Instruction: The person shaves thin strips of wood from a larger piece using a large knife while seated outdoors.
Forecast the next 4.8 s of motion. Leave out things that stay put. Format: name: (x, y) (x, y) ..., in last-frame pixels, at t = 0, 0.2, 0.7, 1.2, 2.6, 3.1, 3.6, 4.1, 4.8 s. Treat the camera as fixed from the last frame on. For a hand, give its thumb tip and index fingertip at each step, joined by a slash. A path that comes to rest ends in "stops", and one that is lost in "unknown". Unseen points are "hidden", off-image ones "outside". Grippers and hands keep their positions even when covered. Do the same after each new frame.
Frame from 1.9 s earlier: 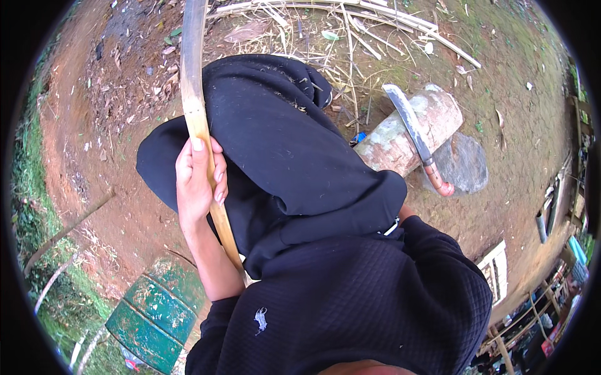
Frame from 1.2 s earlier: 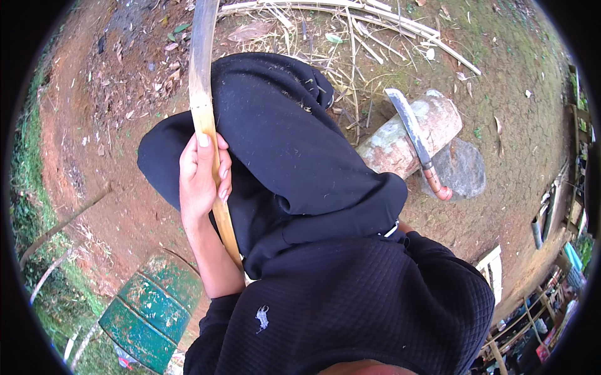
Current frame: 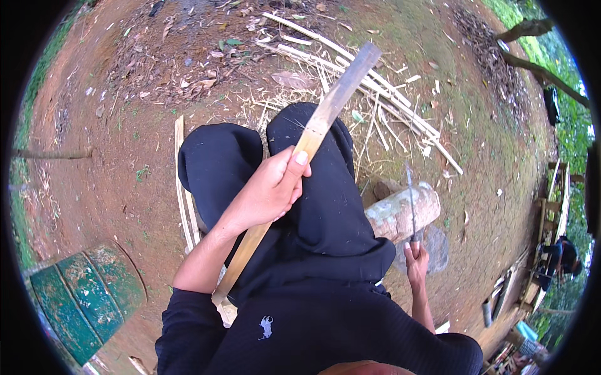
long flat bamboo strip: (291, 174) (296, 174) (289, 166) (296, 162) (292, 152) (293, 155) (287, 162) (293, 156) (285, 172)
machete with reddish wooden handle: (413, 214) (410, 172) (276, 120) (279, 114) (298, 85) (299, 108) (474, 97) (290, 97) (469, 102)
left hand: (306, 153)/(305, 177) (315, 148)/(313, 173) (312, 139)/(312, 165) (317, 141)/(316, 165) (309, 123)/(309, 151) (318, 124)/(314, 149) (310, 129)/(307, 150) (314, 127)/(312, 152) (304, 136)/(300, 153)
right hand: (408, 243)/(411, 253) (405, 199)/(403, 207) (329, 152)/(366, 147) (336, 151)/(367, 143) (358, 138)/(368, 126) (369, 134)/(375, 127) (454, 118)/(454, 126) (365, 125)/(372, 122) (459, 101)/(458, 103)

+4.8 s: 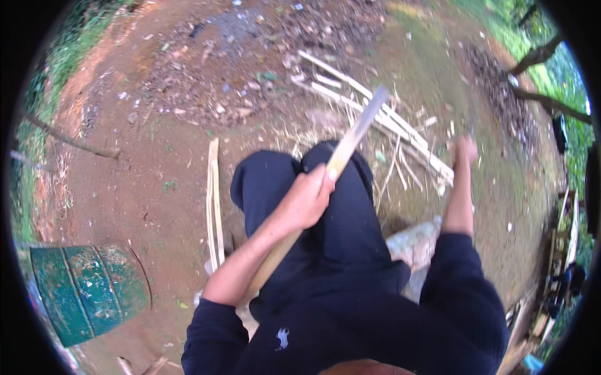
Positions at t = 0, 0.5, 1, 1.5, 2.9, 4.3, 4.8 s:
machete with reddish wooden handle: (464, 136) (349, 127) (336, 151) (465, 132) (394, 145) (323, 157) (424, 133)
left hand: (329, 169)/(325, 184) (333, 172)/(330, 191) (333, 172)/(322, 186) (320, 174)/(317, 191) (333, 189)/(323, 199) (329, 195)/(317, 201) (326, 191)/(321, 207)
right hand: (456, 136)/(455, 137) (388, 164)/(393, 166) (377, 146)/(382, 148) (450, 150)/(450, 156) (401, 161)/(404, 163) (388, 154)/(389, 156) (414, 171)/(416, 174)

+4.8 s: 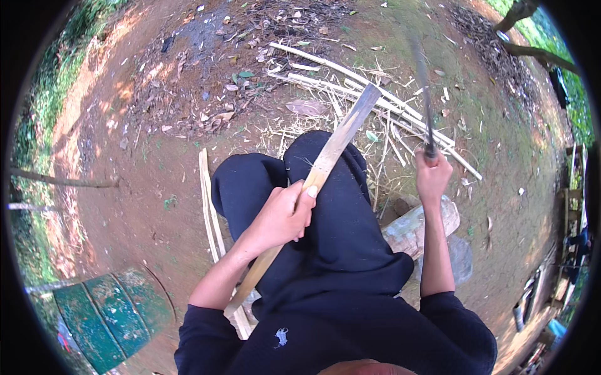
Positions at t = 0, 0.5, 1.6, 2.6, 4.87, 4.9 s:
long flat bamboo strip: (300, 204) (309, 205) (333, 169) (303, 191) (305, 199) (306, 198)
machete with reddish wooden handle: (426, 108) (322, 142) (365, 130) (478, 102) (422, 143) (379, 108)
left hand: (313, 189)/(311, 207) (329, 188)/(316, 198) (338, 166)/(339, 183) (322, 161)/(323, 186) (326, 178)/(318, 193) (326, 178)/(319, 192)
right hand: (419, 152)/(422, 156) (390, 151)/(394, 150) (405, 171)/(412, 173) (461, 132)/(462, 142) (418, 151)/(422, 156) (412, 152)/(417, 156)

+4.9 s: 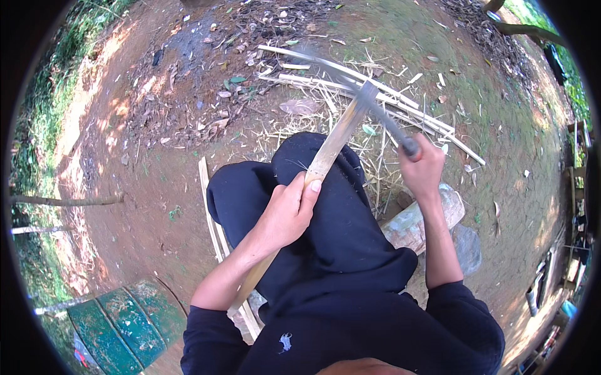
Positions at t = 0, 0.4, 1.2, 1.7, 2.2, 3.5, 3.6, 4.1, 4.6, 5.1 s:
long flat bamboo strip: (299, 202) (298, 204) (301, 203) (294, 201) (299, 205) (294, 206) (296, 208) (297, 206) (290, 212) (300, 202)
machete with reddish wooden handle: (368, 103) (343, 134) (331, 121) (414, 98) (346, 121) (417, 95) (365, 107) (349, 119) (485, 106) (330, 129)
left hand: (317, 181)/(312, 196) (315, 184)/(308, 195) (317, 190)/(308, 200) (307, 185)/(305, 198) (316, 194)/(307, 201) (306, 189)/(305, 206) (310, 190)/(307, 206) (313, 184)/(308, 199) (308, 190)/(305, 206) (314, 182)/(309, 199)
right hand: (407, 146)/(412, 149) (402, 128)/(406, 126) (399, 139)/(402, 137) (413, 137)/(416, 143) (403, 119)/(407, 121) (411, 139)/(414, 147) (395, 148)/(400, 154) (391, 139)/(397, 132) (462, 124)/(461, 129) (396, 156)/(399, 155)

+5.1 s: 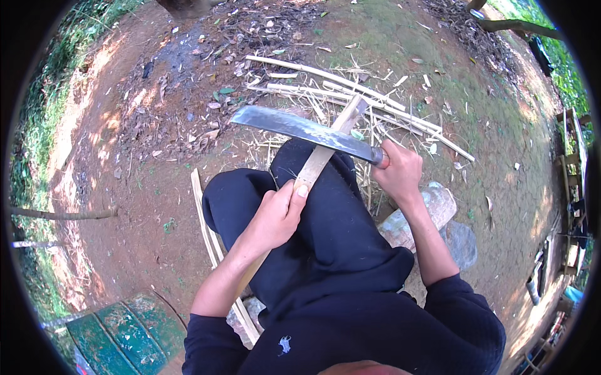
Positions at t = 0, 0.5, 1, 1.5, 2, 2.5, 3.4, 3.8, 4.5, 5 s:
long flat bamboo strip: (291, 206) (278, 201) (286, 209) (283, 204) (278, 208) (284, 203) (282, 207) (285, 212) stops
machete with reddish wooden handle: (317, 134) (342, 130) (409, 106) (379, 123) (338, 102) (435, 103) (443, 88) (315, 134) (414, 96) (304, 161)
left hand: (303, 186)/(300, 203) (295, 178)/(290, 193) (302, 191)/(296, 202) (298, 185)/(293, 205) (296, 187)/(291, 203) (296, 188)/(291, 210) (295, 194)/(286, 203) (301, 195)/(292, 201) (302, 197)/(294, 205) (304, 194)/(295, 207)
right hand: (382, 156)/(385, 155) (384, 136)/(390, 134) (411, 116)/(411, 124) (384, 143)/(389, 147) (392, 123)/(398, 127) (432, 132)/(435, 141) (437, 116)/(439, 123) (383, 149)/(387, 147) (412, 138)/(414, 145) (373, 162)/(375, 162)

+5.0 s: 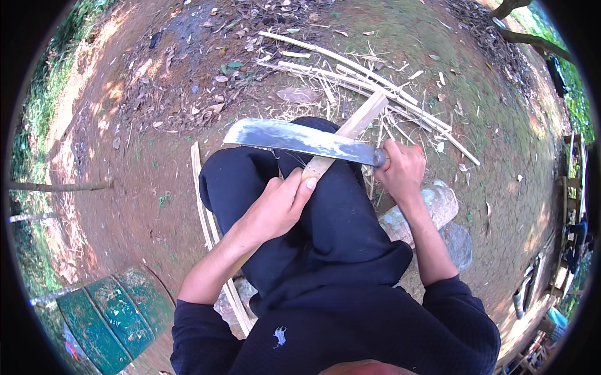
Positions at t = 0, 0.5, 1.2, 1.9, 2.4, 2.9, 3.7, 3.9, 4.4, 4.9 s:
long flat bamboo strip: (293, 199) (254, 167) (136, 74) (290, 167) (286, 174) (296, 168) (300, 165) (286, 173) (278, 161) (278, 161)
machete with reddish wooden handle: (315, 142) (445, 111) (415, 93) (450, 107) (423, 100) (416, 116) (433, 95) (475, 69) outside outside
left hand: (313, 177)/(301, 190) (271, 130)/(271, 148) (52, 177)/(57, 147) (167, 237)/(173, 229) (198, 239)/(221, 249) (319, 162)/(283, 170) (314, 163)/(287, 159) (348, 170)/(342, 150) (439, 180)/(443, 149) (348, 117)/(349, 85)
right hand: (385, 153)/(388, 153) (432, 149)/(436, 160) (402, 141)/(410, 155) (406, 133)/(403, 136) (383, 126)/(387, 145) (396, 156)/(402, 172) (427, 135)/(431, 145) (435, 85)/(441, 101) outside outside/(300, 6)

